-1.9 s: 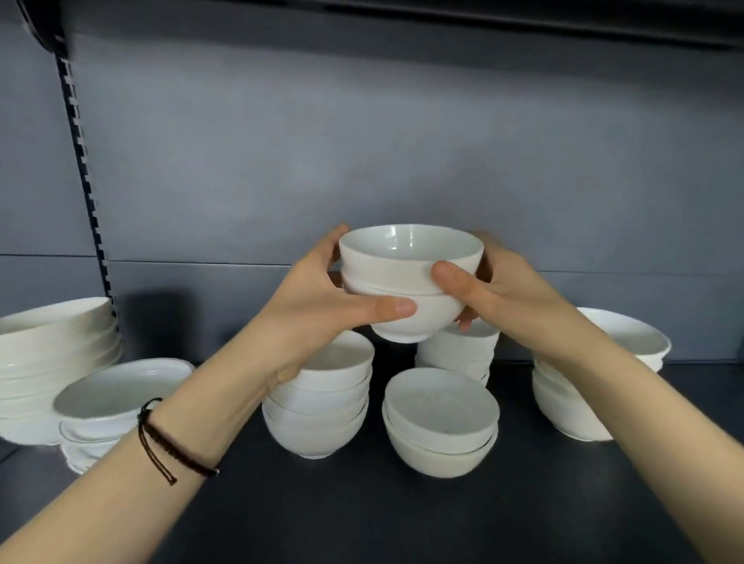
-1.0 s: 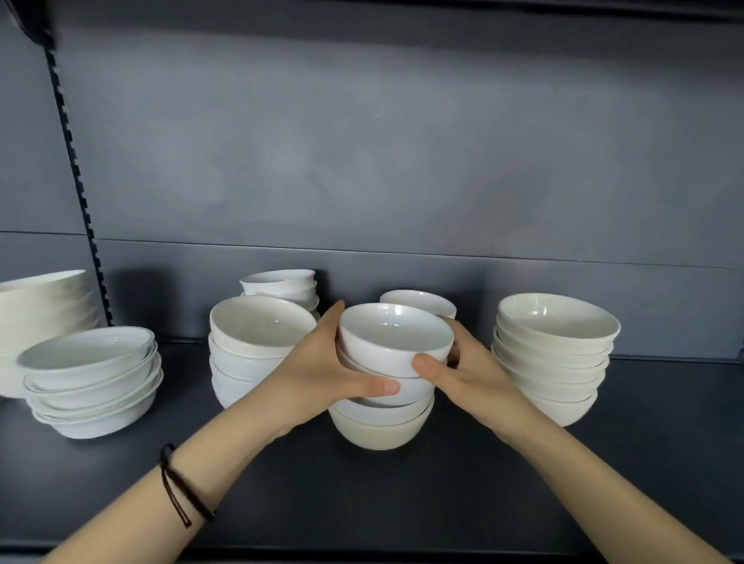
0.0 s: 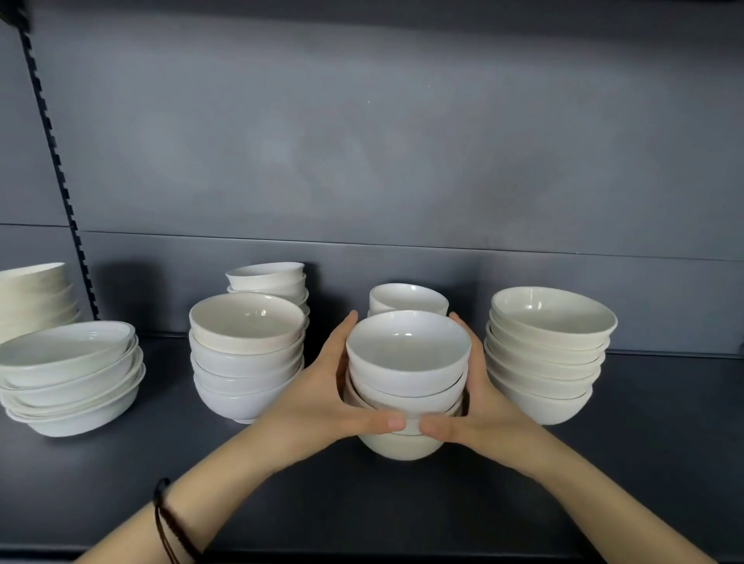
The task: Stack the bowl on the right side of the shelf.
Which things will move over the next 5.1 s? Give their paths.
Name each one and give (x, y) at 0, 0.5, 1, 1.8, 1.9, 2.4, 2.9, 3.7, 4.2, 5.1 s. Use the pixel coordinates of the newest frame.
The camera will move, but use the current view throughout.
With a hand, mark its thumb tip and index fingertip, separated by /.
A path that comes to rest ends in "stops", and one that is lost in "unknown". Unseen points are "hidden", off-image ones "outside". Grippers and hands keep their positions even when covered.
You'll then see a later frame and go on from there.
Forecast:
stack of white bowls: (408, 370) (408, 370) (379, 331) (228, 448) (226, 449) (242, 443) (280, 436) (396, 398) stops
cream bowl: (403, 443) (403, 443) (403, 443) (403, 443) (403, 443) (402, 406) (453, 336) (551, 303) (558, 307) (558, 307)
left hand: (404, 428)/(359, 310) (398, 429)/(371, 315) (365, 394)/(339, 260) (199, 554)/(193, 356) (205, 553)/(197, 371) (255, 504)/(217, 400) (306, 488)/(250, 396) (433, 442)/(371, 357) (423, 442)/(367, 361) (382, 441)/(367, 383)
right hand: (409, 430)/(441, 319) (420, 439)/(456, 317) (383, 401)/(433, 258) (224, 536)/(299, 360) (222, 537)/(300, 363) (379, 452)/(410, 420) (452, 370)/(484, 354) (559, 317)/(584, 301) (492, 373)/(494, 348) (407, 422)/(456, 334)

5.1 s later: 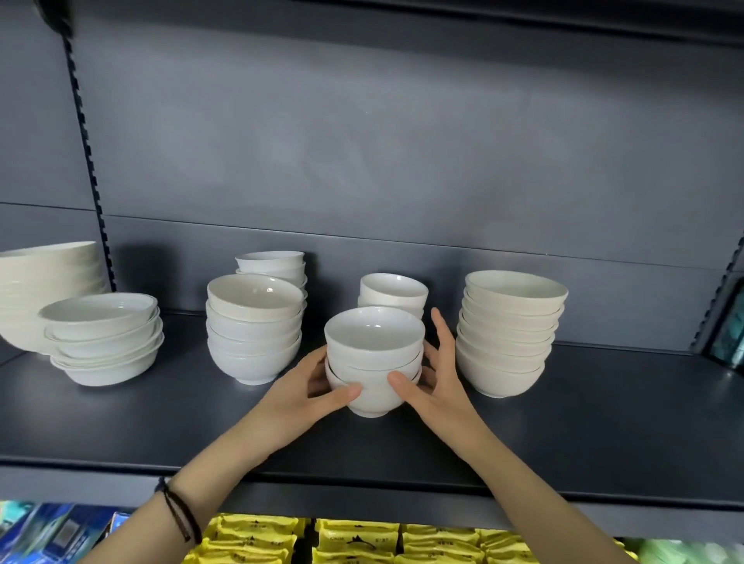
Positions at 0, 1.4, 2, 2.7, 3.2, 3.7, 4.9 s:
cream bowl: (255, 298) (259, 301) (262, 283) (488, 237) (521, 267) (520, 280) (519, 279)
left hand: (362, 395)/(353, 352) (255, 316)/(249, 312) (243, 271)/(246, 269) (469, 237)/(456, 198) (511, 271)/(508, 254) (517, 286)/(465, 244) (479, 379)/(477, 360)
right hand: (384, 380)/(427, 312) (367, 385)/(404, 323) (362, 389)/(401, 323) (521, 241)/(532, 206) (546, 275)/(556, 238) (553, 304)/(555, 257) (553, 351)/(561, 355)

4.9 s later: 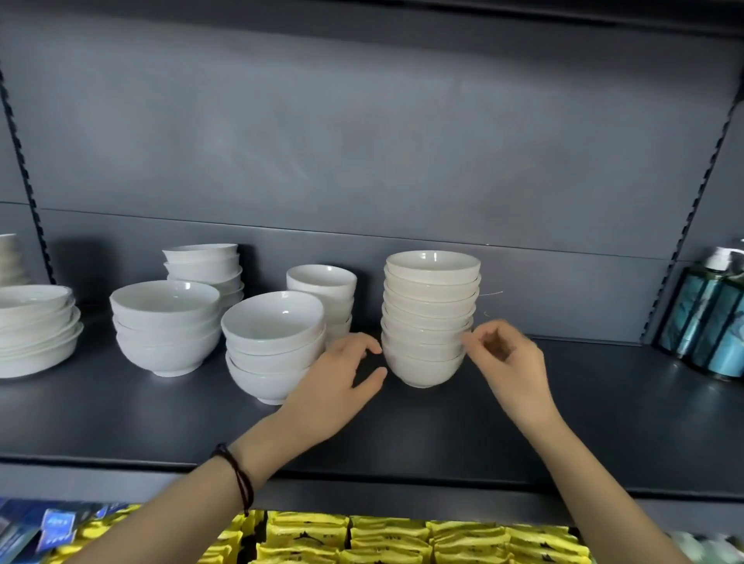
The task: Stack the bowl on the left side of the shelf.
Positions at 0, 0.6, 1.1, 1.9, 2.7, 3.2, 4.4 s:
stack of white bowls: (273, 347) (273, 347) (273, 347) (246, 354) outside outside outside
left hand: (385, 367)/(385, 349) (138, 444)/(118, 446) (219, 389)/(204, 325) (245, 380)/(219, 306) outside outside outside
right hand: (462, 338)/(468, 342) (264, 416)/(271, 370) (274, 402)/(332, 309) (242, 414)/(291, 305) outside outside outside

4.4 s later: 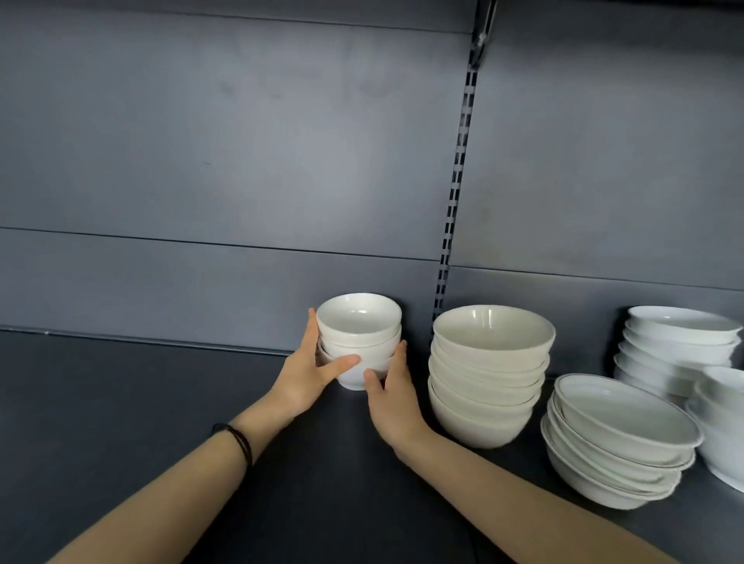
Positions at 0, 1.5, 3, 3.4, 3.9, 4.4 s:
stack of white footed bowls: (721, 428) (721, 428) outside outside (271, 517) (233, 394)
left hand: (363, 358)/(322, 304) outside/(669, 536) outside outside/(719, 381) outside/(192, 419) (209, 436)/(178, 335)
right hand: (366, 370)/(401, 337) outside outside outside outside/(337, 436) (211, 450)/(281, 342)

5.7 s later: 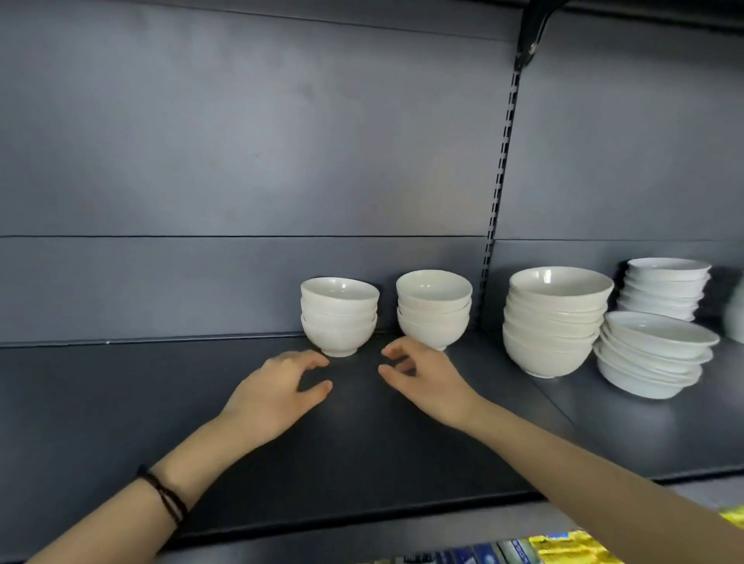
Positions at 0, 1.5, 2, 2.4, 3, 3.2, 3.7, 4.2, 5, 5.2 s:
stack of shallow white dishes: (654, 354) (654, 354) (660, 354) (677, 374) (530, 387) (473, 378) (317, 373) (253, 349) (245, 328) (246, 330)
left hand: (331, 382)/(332, 358) (685, 346)/(625, 318) (727, 339)/(620, 306) (730, 361)/(630, 323) (565, 372)/(486, 335) (489, 357)/(424, 324) (312, 354)/(279, 339) (225, 334)/(204, 320) (217, 314)/(198, 299) (212, 333)/(200, 328)
right hand: (379, 367)/(381, 351) (726, 353)/(708, 311) (716, 337)/(676, 308) outside/(697, 321) (588, 363)/(560, 324) (521, 358)/(496, 316) (331, 348)/(351, 316) (258, 323)/(287, 296) (252, 325)/(283, 299) (290, 371)/(292, 335)

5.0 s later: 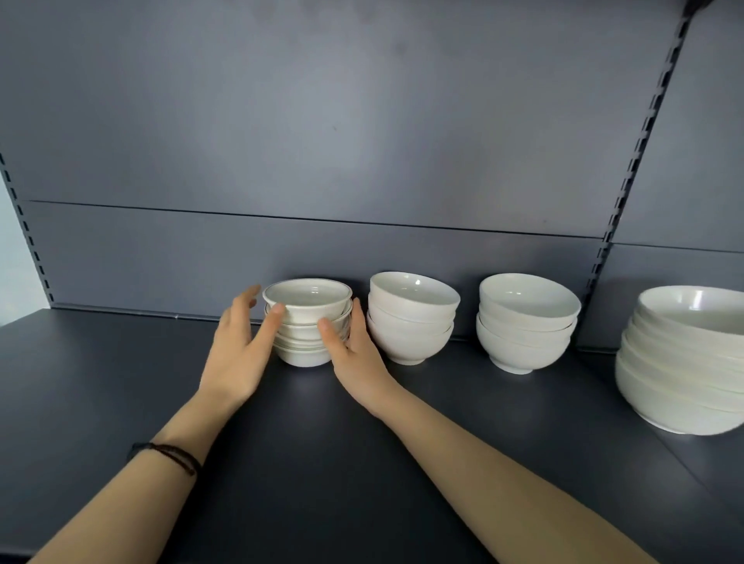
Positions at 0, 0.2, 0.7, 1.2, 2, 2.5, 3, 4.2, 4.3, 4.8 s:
stack of large cream bowls: (686, 358) (686, 358) (686, 358) (686, 358) (694, 361) (688, 347) (317, 405) (188, 299) (192, 295) (197, 291)
left hand: (281, 306)/(262, 285) (275, 327)/(262, 320) (507, 447)/(486, 415) outside/(660, 312) outside/(668, 304) outside/(663, 262) (328, 452)/(225, 311) (148, 294)/(132, 249) (156, 290)/(143, 247) (164, 290)/(147, 248)
right hand: (316, 321)/(349, 293) (354, 382)/(358, 337) (591, 465)/(568, 398) outside outside outside (358, 432)/(396, 300) (175, 300)/(224, 251) (174, 297)/(226, 248) (190, 302)/(232, 262)

